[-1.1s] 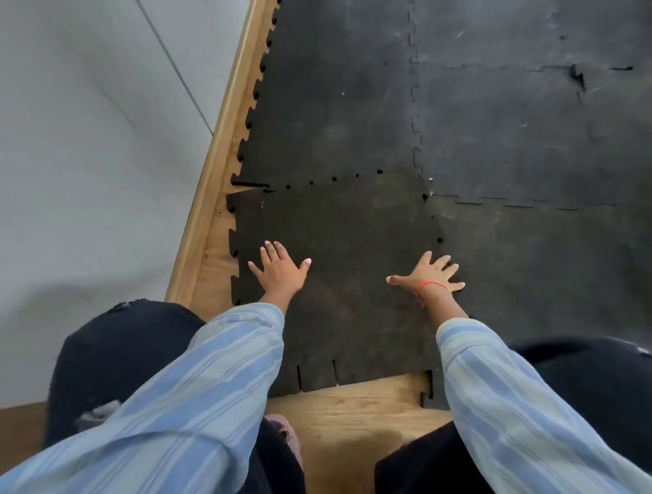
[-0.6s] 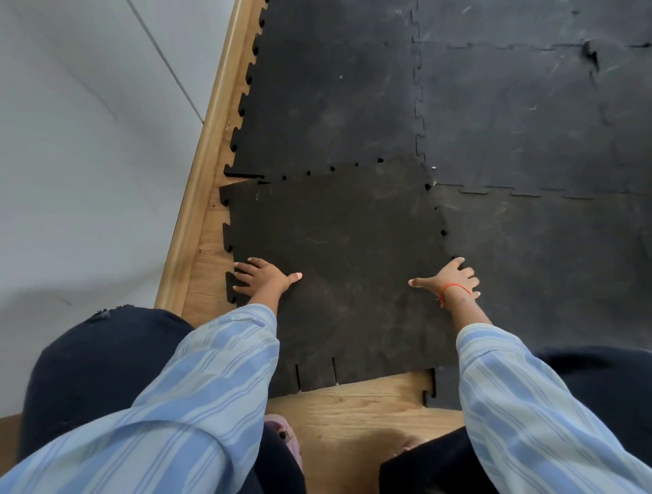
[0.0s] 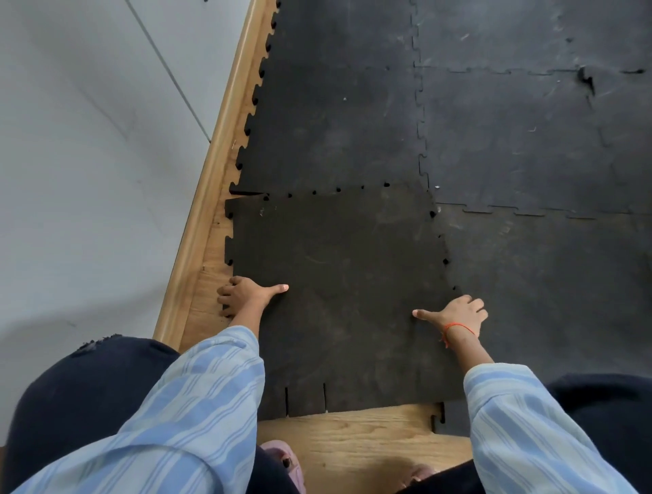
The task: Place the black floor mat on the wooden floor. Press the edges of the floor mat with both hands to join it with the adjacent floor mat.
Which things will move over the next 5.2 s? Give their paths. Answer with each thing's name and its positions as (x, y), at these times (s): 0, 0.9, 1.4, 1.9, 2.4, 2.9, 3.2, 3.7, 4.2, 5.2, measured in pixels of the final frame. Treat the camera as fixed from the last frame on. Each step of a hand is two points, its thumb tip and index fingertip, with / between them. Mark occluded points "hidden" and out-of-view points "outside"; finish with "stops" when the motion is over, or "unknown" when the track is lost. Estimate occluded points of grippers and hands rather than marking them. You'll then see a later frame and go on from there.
black interlocking floor mat: (338, 295) (321, 307) (319, 303) (323, 304) (320, 292) stops
left hand: (286, 289)/(232, 281) (266, 289)/(211, 271) (265, 295)/(212, 273) (327, 274)/(317, 218) (324, 269)/(322, 204) (324, 269)/(323, 205) (320, 259)/(295, 198) (301, 256)/(289, 198) (280, 252)/(258, 198) (359, 291)/(367, 228)
right hand: (416, 310)/(467, 304) (388, 336)/(440, 339) (397, 329)/(439, 338) (390, 249)/(414, 221) (389, 250)/(405, 213) (364, 232)/(355, 200) (365, 228)/(355, 201) (334, 231)/(315, 199) (327, 234)/(314, 200) (383, 249)/(418, 222)

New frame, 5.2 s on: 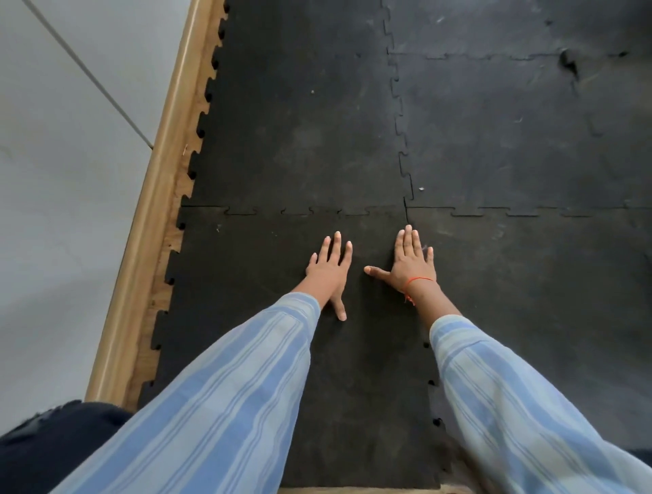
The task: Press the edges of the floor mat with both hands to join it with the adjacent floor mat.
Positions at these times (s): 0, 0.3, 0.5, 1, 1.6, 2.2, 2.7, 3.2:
left hand: (342, 317)/(346, 241) (344, 324)/(350, 247) (345, 323)/(350, 247) (345, 321)/(350, 246) (345, 323)/(351, 247) (343, 322)/(350, 247) (349, 353)/(362, 276) (345, 348)/(360, 283)
right hand: (366, 266)/(404, 231) (371, 276)/(411, 245) (371, 278)/(410, 241) (423, 260)/(427, 247) (417, 250)/(422, 241) (384, 260)/(411, 240) (380, 318)/(421, 295) (387, 367)/(428, 352)

